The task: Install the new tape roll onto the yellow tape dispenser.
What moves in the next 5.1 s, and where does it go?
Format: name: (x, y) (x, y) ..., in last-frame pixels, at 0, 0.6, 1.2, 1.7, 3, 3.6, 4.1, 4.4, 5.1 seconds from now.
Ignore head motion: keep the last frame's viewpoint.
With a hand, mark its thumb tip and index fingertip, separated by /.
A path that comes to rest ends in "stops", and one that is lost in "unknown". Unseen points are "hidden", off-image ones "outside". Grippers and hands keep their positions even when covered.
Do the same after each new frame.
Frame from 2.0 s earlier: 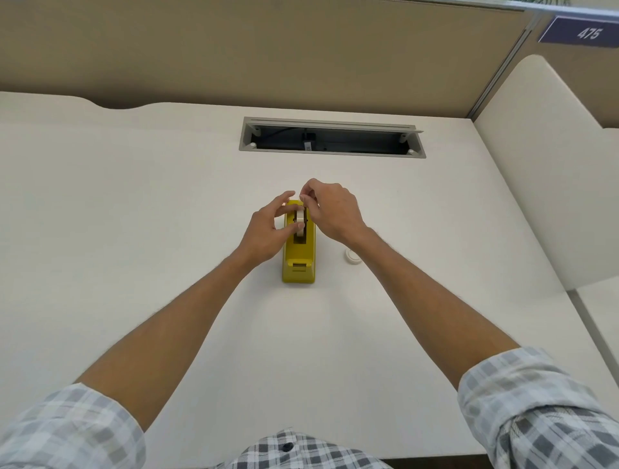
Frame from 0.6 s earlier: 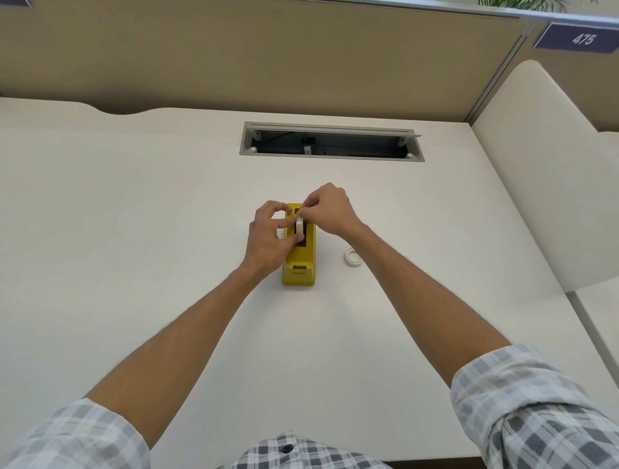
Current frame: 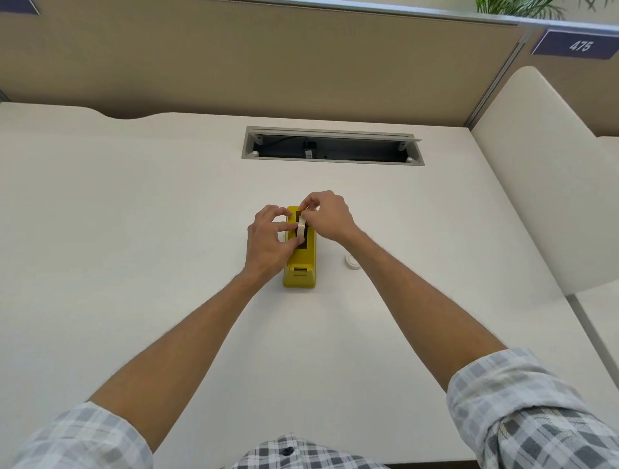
tape roll on black spindle: (301, 229) (302, 228) (301, 229) (300, 228) (303, 221) (317, 221) (322, 239) (321, 233) (310, 227)
left hand: (304, 236)/(297, 226) (289, 238)/(291, 216) (294, 246)/(291, 218) (295, 246)/(290, 218) (289, 232)/(289, 209) (320, 230)/(315, 212) (319, 248)/(323, 236) (316, 233)/(317, 226) (300, 229)/(303, 222)
right hand: (305, 212)/(301, 210) (296, 240)/(300, 216) (297, 239)/(301, 212) (295, 241)/(299, 220) (301, 232)/(303, 207) (312, 241)/(319, 200) (322, 251)/(321, 228) (318, 242)/(331, 230) (320, 224)/(317, 219)

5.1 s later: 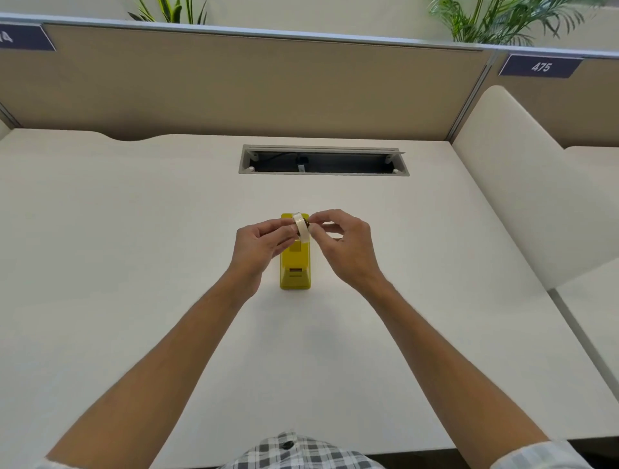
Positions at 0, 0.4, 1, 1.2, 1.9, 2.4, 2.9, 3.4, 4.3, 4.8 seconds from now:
left hand: (293, 229)/(295, 224) (292, 222)/(287, 213) (293, 228)/(292, 221) (291, 230)/(292, 221) (292, 232)/(292, 225) (290, 241)/(289, 223) (298, 241)/(294, 220) (297, 250)/(294, 219) (298, 244)/(297, 221) (296, 242)/(296, 221)
right hand: (310, 223)/(308, 220) (302, 220)/(296, 211) (304, 227)/(299, 219) (302, 228)/(298, 221) (300, 228)/(301, 224) (300, 233)/(298, 229) (297, 237)/(298, 224) (296, 243)/(295, 223) (293, 246)/(293, 224) (298, 241)/(298, 236)

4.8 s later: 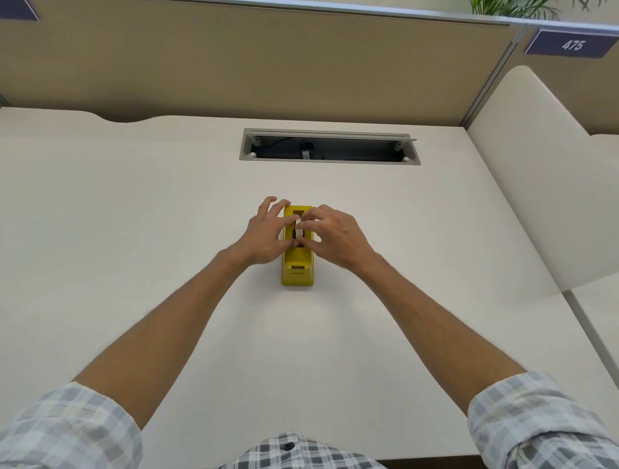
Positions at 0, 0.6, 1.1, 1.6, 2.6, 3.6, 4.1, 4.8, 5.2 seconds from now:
right hand: (302, 236)/(301, 231) (309, 232)/(310, 235) (306, 225)/(307, 225) (301, 227)/(298, 226) (301, 208)/(299, 209) (299, 232)/(299, 222) (296, 234)/(299, 227) (305, 234)/(310, 237) (307, 232)/(306, 228)

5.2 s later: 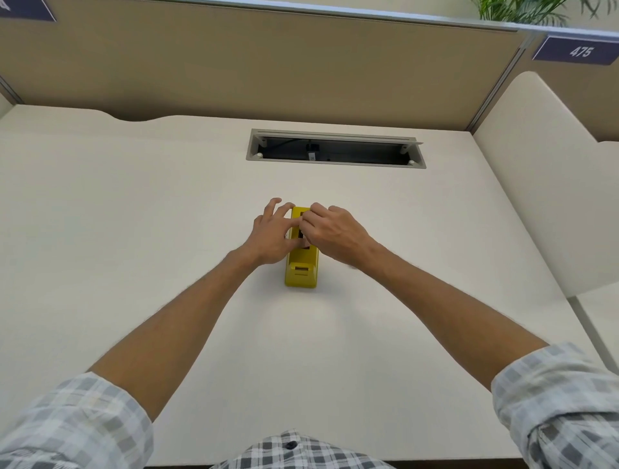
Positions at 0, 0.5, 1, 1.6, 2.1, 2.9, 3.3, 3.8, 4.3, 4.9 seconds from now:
left hand: (308, 238)/(305, 222) (310, 240)/(307, 216) (310, 240)/(307, 214) (310, 235)/(308, 218) (308, 236)/(308, 216) (307, 230)/(306, 225) (305, 241)/(303, 224) (298, 241)/(298, 219) (293, 235)/(297, 214) (294, 235)/(296, 215)
right hand: (312, 232)/(312, 228) (311, 217)/(310, 217) (307, 218)/(306, 218) (310, 210)/(309, 212) (312, 209)/(310, 212) (314, 203)/(312, 207) (313, 204)/(312, 209) (310, 210)/(310, 212) (308, 241)/(312, 244) (313, 258)/(315, 260)

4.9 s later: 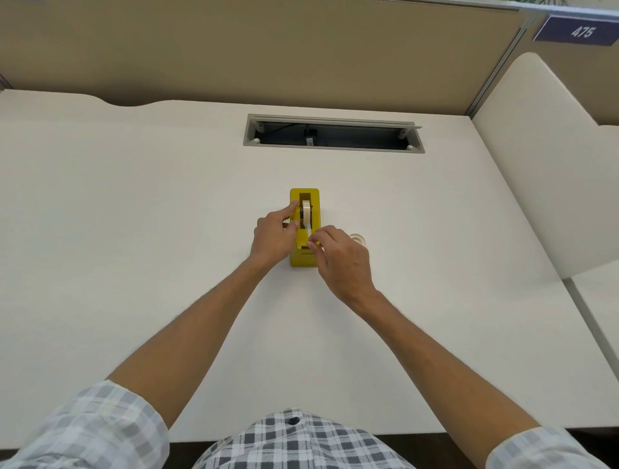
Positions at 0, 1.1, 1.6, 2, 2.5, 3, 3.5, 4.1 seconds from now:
left hand: (293, 219)/(295, 199) (293, 218)/(292, 198) (294, 217)/(293, 197) (293, 226)/(292, 203) (308, 255)/(303, 240) (306, 260)/(302, 241) (301, 265)/(299, 242) (303, 260)/(298, 235)
right hand: (312, 241)/(314, 243) (312, 266)/(313, 265) (312, 270)/(314, 267) (311, 271)/(312, 272) (309, 267)/(313, 267) (314, 267)/(318, 263) (312, 262)/(320, 246) (305, 256)/(320, 234)

